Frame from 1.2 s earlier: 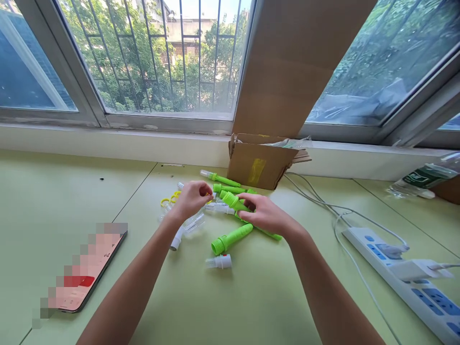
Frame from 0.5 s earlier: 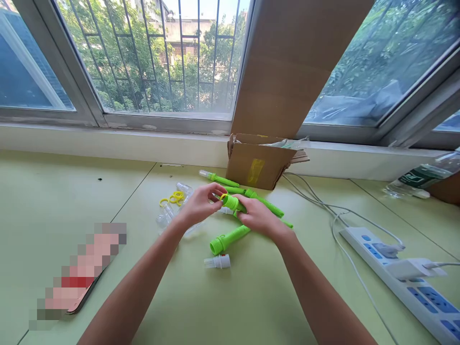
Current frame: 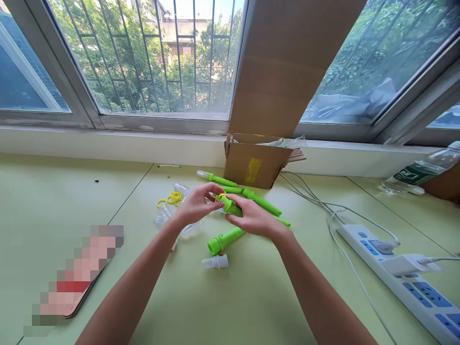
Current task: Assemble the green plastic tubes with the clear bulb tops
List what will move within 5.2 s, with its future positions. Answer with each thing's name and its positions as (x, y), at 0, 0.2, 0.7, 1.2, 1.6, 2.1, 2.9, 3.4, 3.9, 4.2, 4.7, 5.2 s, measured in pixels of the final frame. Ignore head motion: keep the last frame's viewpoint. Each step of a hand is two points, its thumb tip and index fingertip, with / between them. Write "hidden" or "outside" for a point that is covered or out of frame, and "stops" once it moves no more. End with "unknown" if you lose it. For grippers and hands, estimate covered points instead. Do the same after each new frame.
green plastic tube: (237, 211) (238, 208) (243, 213) (239, 210) (245, 211) (244, 210) (247, 215) (244, 211) (241, 205) stops
yellow plastic ring: (221, 197) (222, 195) (225, 197) (225, 199) (226, 194) (227, 190) (229, 192) (231, 188) (230, 193) (229, 192) (224, 186) (226, 187)
left hand: (226, 204)/(225, 195) (226, 203)/(224, 194) (226, 204)/(224, 196) (226, 203)/(219, 202) (224, 201)/(219, 197) (226, 196)/(217, 195) (224, 197)/(217, 197) (228, 197)/(219, 197) (229, 203)/(224, 200) (231, 198)/(222, 193) (226, 193)/(220, 190) (223, 194)/(222, 190)
right hand: (228, 216)/(220, 196) (225, 209)/(220, 196) (225, 211)/(224, 200) (223, 214)/(223, 200) (227, 206)/(228, 192) (224, 203)/(227, 189) (230, 202)/(229, 190) (229, 198)/(231, 186) (227, 203)/(230, 186) (228, 203)/(234, 184) (228, 205)/(228, 185) (232, 205)/(230, 184)

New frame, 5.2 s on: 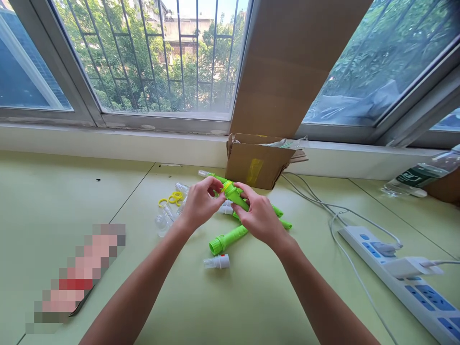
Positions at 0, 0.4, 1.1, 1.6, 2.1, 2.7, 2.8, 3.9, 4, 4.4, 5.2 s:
green plastic tube: (241, 203) (240, 204) (236, 208) (239, 205) (238, 203) (231, 201) (230, 201) (228, 202) (228, 202) (233, 201) (227, 201)
yellow plastic ring: (229, 188) (228, 186) (223, 188) (226, 187) (224, 184) (221, 187) (220, 189) (218, 190) (219, 190) (224, 190) (215, 188)
left hand: (226, 194)/(224, 190) (222, 193)/(224, 193) (217, 196)/(218, 198) (219, 198)/(220, 202) (220, 193)/(219, 197) (216, 196)/(215, 200) (216, 197)/(214, 201) (214, 198)/(212, 206) (213, 198)/(212, 206) (220, 198)/(216, 206) (208, 196)/(208, 203)
right hand: (235, 206)/(232, 185) (234, 205)/(232, 184) (233, 213)/(228, 188) (236, 208)/(229, 183) (238, 207)/(233, 182) (240, 211)/(227, 189) (241, 212)/(228, 190) (240, 214)/(226, 192) (240, 214)/(226, 191) (243, 209)/(230, 189) (239, 212)/(226, 193)

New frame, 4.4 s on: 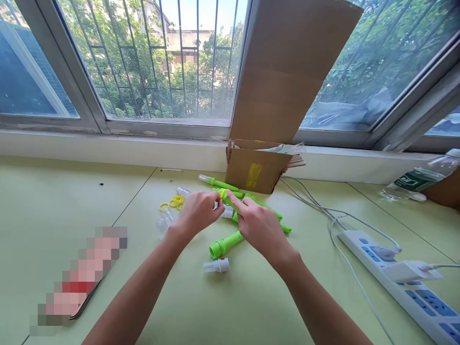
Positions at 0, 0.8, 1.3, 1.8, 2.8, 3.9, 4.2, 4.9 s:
yellow plastic ring: (223, 194) (215, 192) (216, 192) (215, 192) (220, 188) (224, 185) (224, 186) (228, 184)
left hand: (219, 202)/(215, 210) (208, 200)/(207, 206) (211, 198)/(209, 205) (208, 197)/(209, 203) (215, 196)/(217, 196) (222, 193)/(222, 189) (225, 193)/(222, 191) (230, 194)/(227, 189)

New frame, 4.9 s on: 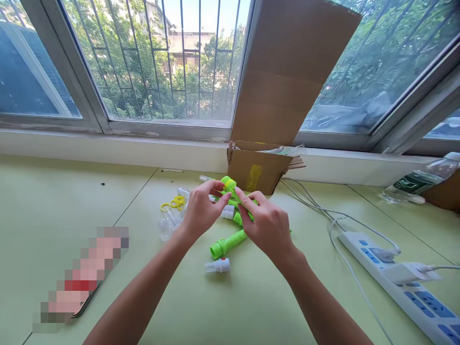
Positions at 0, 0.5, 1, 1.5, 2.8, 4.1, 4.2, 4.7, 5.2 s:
green plastic tube: (241, 201) (246, 199) (243, 198) (245, 197) (242, 202) (239, 201) (237, 201) (237, 206) (229, 200)
yellow plastic ring: (230, 185) (234, 186) (233, 187) (236, 186) (229, 193) (223, 183) (223, 183) (224, 187) (220, 188)
left hand: (232, 195)/(229, 189) (236, 199)/(234, 191) (231, 196)/(231, 191) (233, 197)/(235, 189) (225, 199)/(229, 192) (219, 179)/(222, 175) (219, 180)/(222, 175) (221, 185)/(226, 177) (221, 180)/(229, 185)
right hand: (242, 205)/(236, 189) (249, 204)/(243, 187) (254, 205)/(240, 189) (259, 205)/(243, 188) (252, 208)/(234, 194) (234, 207)/(230, 194) (233, 209)/(228, 194) (242, 203)/(242, 217) (231, 208)/(222, 202)

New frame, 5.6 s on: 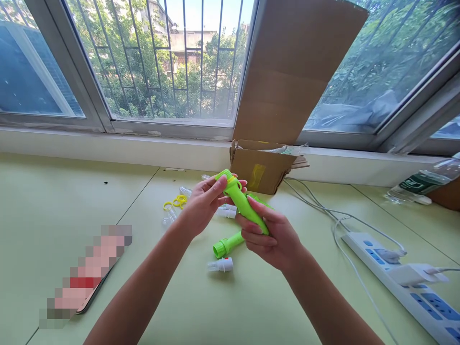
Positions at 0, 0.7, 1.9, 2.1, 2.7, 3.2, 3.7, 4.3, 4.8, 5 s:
green plastic tube: (242, 202) (237, 212) (249, 223) (248, 223) (248, 218) (248, 221) (248, 217) (254, 210) stops
yellow plastic ring: (231, 182) (235, 205) (240, 212) (239, 212) (239, 212) (238, 218) (236, 213) (246, 202) stops
white plastic insert with clear tip: (221, 265) (221, 265) (221, 265) (221, 251) (220, 217) (222, 212) (225, 207) (235, 191) stops
clear bulb top: (199, 229) (199, 229) (199, 229) (199, 229) hidden hidden hidden hidden hidden (210, 217)
left hand: (227, 177)/(239, 181) (239, 202)/(233, 182) (237, 243)/(218, 245) (230, 265)/(227, 262) (218, 225)/(212, 226) (234, 217)/(222, 213) (238, 206)/(229, 204) (208, 230)/(205, 222) unknown
right hand: (247, 200)/(241, 212) (235, 224)/(238, 228) (246, 227)/(253, 228) (246, 226)/(255, 226) (249, 225)/(241, 224) (248, 229)/(236, 227) (241, 223)/(237, 223) (244, 215)/(239, 211) stops

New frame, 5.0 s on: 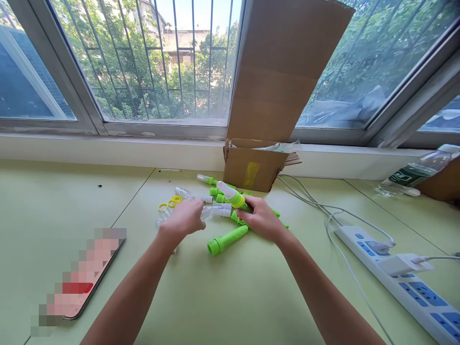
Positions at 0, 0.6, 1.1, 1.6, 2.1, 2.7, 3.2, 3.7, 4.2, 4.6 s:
green plastic tube: (247, 207) (242, 212) (241, 213) (241, 208) (241, 205) (243, 204) (239, 197) (237, 201) (224, 212) (218, 217)
yellow plastic ring: (239, 200) (233, 208) (229, 207) (225, 202) (223, 200) (225, 199) (218, 193) (219, 196) (215, 202) (209, 206)
white plastic insert with clear tip: (226, 191) (218, 201) (217, 202) (213, 197) (212, 195) (214, 196) (207, 190) (208, 193) (206, 194) (202, 197)
clear bulb top: (204, 217) (200, 195) (208, 198) (205, 195) (203, 193) (205, 195) (198, 189) stops
left hand: (201, 224)/(200, 216) (212, 198)/(207, 194) (215, 192)/(213, 197) (211, 199)/(211, 190) (210, 200)/(212, 192) (211, 202)/(212, 193) (204, 193)/(206, 186) (205, 197)/(207, 188) (210, 182)/(201, 178) (205, 178)/(198, 179)
right hand: (238, 212)/(233, 210) (235, 216)/(227, 212) (231, 216)/(225, 206) (234, 213)/(231, 204) (238, 213)/(233, 202) (246, 204)/(247, 187) (249, 191)/(246, 185) (243, 199)/(239, 199) (220, 216)/(222, 216) (215, 222)/(217, 225)

